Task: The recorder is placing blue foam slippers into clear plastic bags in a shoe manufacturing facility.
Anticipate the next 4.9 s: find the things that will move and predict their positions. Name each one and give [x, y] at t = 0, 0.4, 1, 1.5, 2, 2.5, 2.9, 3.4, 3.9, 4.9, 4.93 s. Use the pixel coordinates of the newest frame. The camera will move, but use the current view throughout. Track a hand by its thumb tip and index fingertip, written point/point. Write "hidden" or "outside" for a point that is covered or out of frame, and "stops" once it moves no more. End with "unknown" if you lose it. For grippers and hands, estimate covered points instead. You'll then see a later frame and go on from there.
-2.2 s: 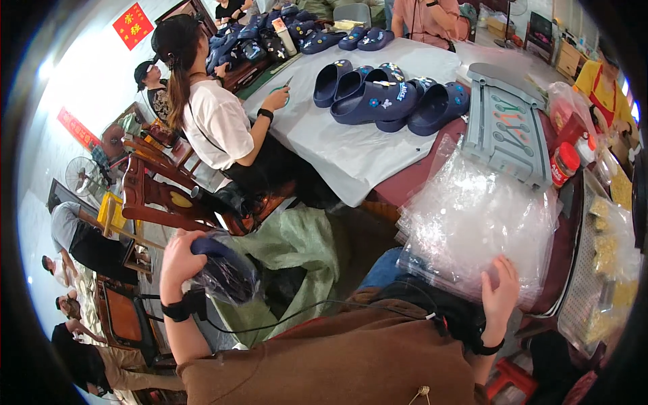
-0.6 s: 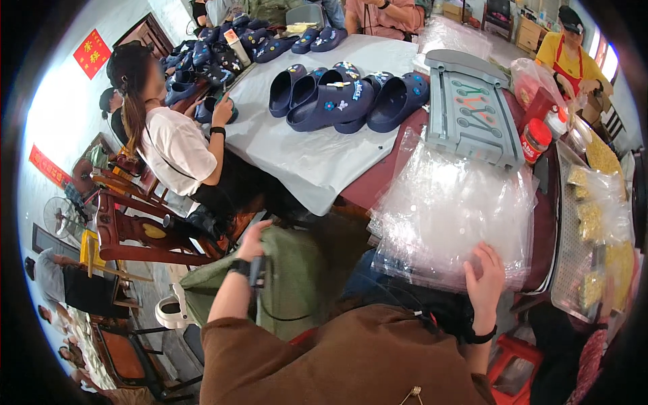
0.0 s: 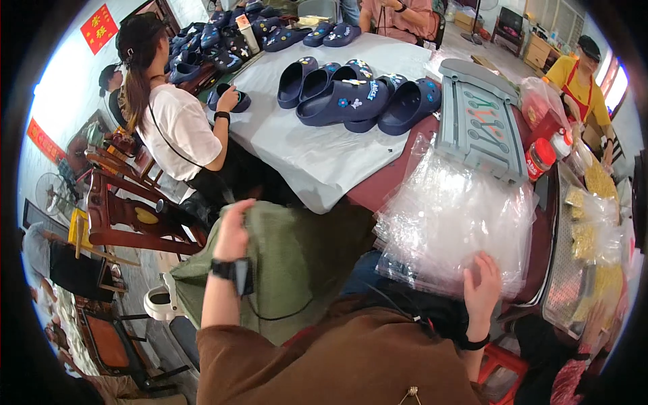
green woven sack: [265, 265] [246, 279] [242, 299] stops
blue foam slipper with Alice charm: [342, 103] [342, 103] [342, 103] [352, 105] [467, 171] [474, 195] [477, 195] [471, 198] [471, 198] [485, 198] [483, 198]
blue foam slipper with Alice charm: [377, 106] [377, 106] [377, 106] [377, 106] [377, 106] [377, 106] [377, 106] [375, 101] [367, 115] [384, 103] [380, 103]
blue foam slipper with round charms: [409, 105] [409, 105] [409, 105] [409, 105] [409, 105] [409, 105] [409, 105] [409, 105] [409, 105] [426, 106] [423, 106]
left hand: [249, 219]/[250, 205] [299, 219]/[294, 225] [408, 173]/[384, 135] [346, 124]/[333, 111] [472, 186]/[457, 173] [478, 218]/[472, 210] [471, 222]/[473, 207] [378, 137]/[362, 109] [360, 156]/[345, 149] [396, 139]/[394, 116] [398, 143]/[395, 120]
right hand: [468, 273]/[477, 258] [468, 274]/[478, 259] [463, 275]/[473, 261] [460, 276]/[471, 261] [459, 276]/[470, 261] [459, 277]/[470, 261] [459, 277]/[470, 261] [460, 277]/[472, 262] [459, 276]/[471, 261] [443, 260]/[449, 242] [443, 261]/[450, 243]

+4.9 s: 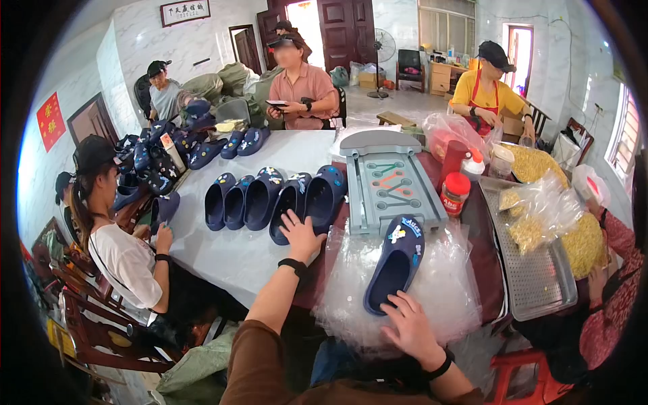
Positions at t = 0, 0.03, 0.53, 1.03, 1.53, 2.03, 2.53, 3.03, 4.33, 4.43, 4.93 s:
blue foam slipper with Alice charm: [395, 264] [393, 265] [391, 274] [330, 259] [255, 206] [311, 229] stops
blue foam slipper with Alice charm: [290, 207] [287, 207] [286, 237] [284, 249] [284, 249] [284, 249] [282, 237] [286, 228] [379, 282] [385, 282] [385, 278]
blue foam slipper with round charms: [324, 198] [321, 199] [321, 228] [305, 255] [305, 255] [305, 255] [318, 247] [325, 366] [422, 287] [426, 285] [436, 290]
left hand: [310, 235]/[302, 215] [314, 237]/[305, 218] [318, 275]/[307, 264] [337, 313]/[320, 281] [244, 224]/[239, 216] [294, 247]/[276, 237] [302, 245]/[290, 243] [312, 262]/[290, 272] [362, 274]/[383, 274] [368, 272]/[387, 273] [390, 286]/[396, 287]
right hand: [383, 328]/[381, 312] [384, 328]/[383, 312] [390, 329]/[395, 321] [351, 335]/[342, 328] [390, 332]/[387, 321] [392, 340]/[392, 322] [391, 342]/[391, 323] [391, 340]/[392, 322] [416, 305]/[431, 290] [424, 307]/[444, 287] [393, 337]/[427, 296]

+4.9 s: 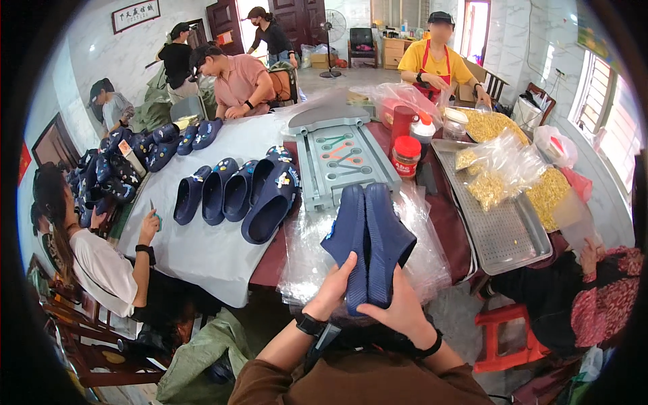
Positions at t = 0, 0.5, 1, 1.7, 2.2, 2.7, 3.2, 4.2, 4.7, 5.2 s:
blue foam slipper with Alice charm: [346, 243] [356, 241] [362, 235] [419, 236] [432, 228] [426, 231] [426, 232] [431, 228] [387, 304] [396, 314]
blue foam slipper with round charms: [387, 243] [396, 240] [396, 235] [446, 211] [459, 203] [455, 204] [454, 204] [466, 202] [409, 238] [411, 263]
clear plastic bag: hidden hidden hidden [351, 260] [350, 258] [349, 261] [354, 273] [347, 255] [327, 208] [319, 205]
left hand: [353, 251]/[362, 253] [367, 249]/[378, 256] [374, 252]/[384, 258] [339, 293]/[338, 262] [357, 310]/[360, 272] [349, 294]/[359, 273] [343, 279]/[349, 275] [365, 266]/[367, 270] [358, 248]/[366, 231] [345, 243]/[343, 240]
right hand: [363, 302]/[391, 257] [364, 309]/[407, 260] [384, 295]/[414, 251] [461, 282]/[465, 254] [468, 282]/[468, 257] [465, 281]/[466, 256] [463, 281]/[465, 257] [468, 285]/[474, 255] [465, 320]/[459, 271] [462, 325]/[455, 282]

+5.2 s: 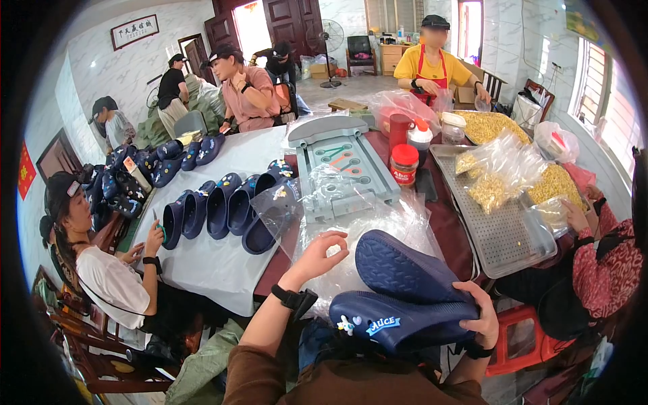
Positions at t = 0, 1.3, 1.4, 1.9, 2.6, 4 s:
blue foam slipper with Alice charm: [397, 322] [400, 293] [399, 293] [388, 287] [380, 265] [365, 262]
blue foam slipper with round charms: [410, 271] [412, 258] [411, 258] [407, 247] [405, 238] [396, 244]
clear plastic bag: [319, 218] [309, 215] [308, 215] [312, 205] [322, 203] [340, 219]
left hand: [346, 253]/[344, 251] [347, 241]/[346, 225] [349, 243]/[349, 226] [367, 263]/[374, 241] [347, 254]/[357, 241] [335, 255]/[342, 243]
right hand: [464, 331]/[456, 287] [441, 323]/[449, 286] [440, 322]/[448, 285] [433, 316]/[445, 278] [423, 311]/[437, 277] [408, 312]/[425, 281]

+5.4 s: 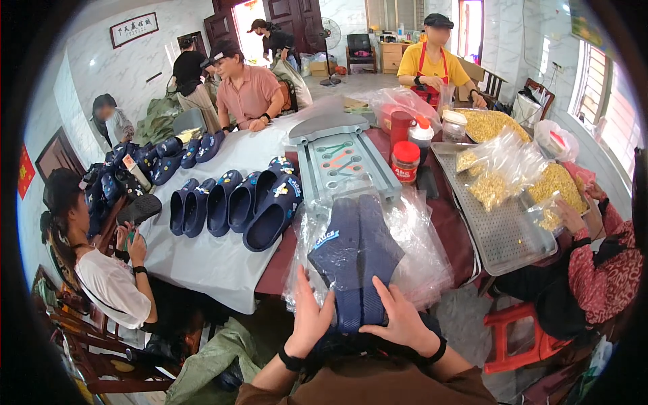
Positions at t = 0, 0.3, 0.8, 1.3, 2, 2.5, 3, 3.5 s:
blue foam slipper with Alice charm: [336, 258] [335, 261] [334, 258] [344, 245] [347, 244] [345, 248] [340, 246] [338, 248]
blue foam slipper with round charms: [379, 255] [377, 255] [377, 254] [385, 242] [384, 242] [381, 245] stops
left hand: [331, 294]/[301, 266] [374, 342]/[343, 292] [368, 326]/[345, 282] [374, 309]/[346, 265] [325, 286]/[315, 263] [341, 302]/[349, 292] [327, 306]/[311, 283] [355, 309]/[317, 266]
right hand: [362, 329]/[377, 278] [365, 328]/[373, 279] [407, 274]/[409, 267] [398, 306]/[402, 297] [369, 317]/[354, 301] [365, 314]/[368, 292] [371, 309]/[382, 288] [383, 305]/[411, 270]

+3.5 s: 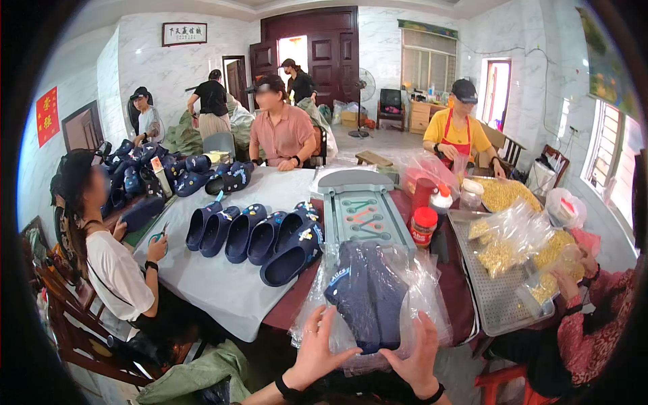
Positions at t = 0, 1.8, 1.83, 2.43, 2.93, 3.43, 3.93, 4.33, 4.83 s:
blue foam slipper with Alice charm: [352, 294] [373, 290] [373, 292] [352, 297] [353, 293] [352, 294] [361, 296] stops
blue foam slipper with round charms: [389, 294] [406, 284] [408, 285] [391, 292] [390, 292] [390, 299] [394, 298] stops
clear plastic bag: [372, 299] [390, 295] [390, 296] [371, 299] [373, 299] [374, 301] [380, 301] stops
left hand: [357, 351]/[330, 306] [369, 346]/[378, 337] [369, 348]/[378, 339] [345, 341]/[333, 314] [384, 361]/[349, 306] [363, 352]/[341, 308] [376, 369]/[359, 318] [380, 356]/[359, 311] [362, 352]/[354, 313]
right hand: [384, 350]/[415, 321] [395, 341]/[420, 316] [396, 341]/[421, 316] [375, 356]/[403, 317] [421, 324]/[434, 303] [399, 342]/[401, 339] [378, 350]/[379, 338] [369, 365]/[374, 338] [360, 376]/[368, 342]

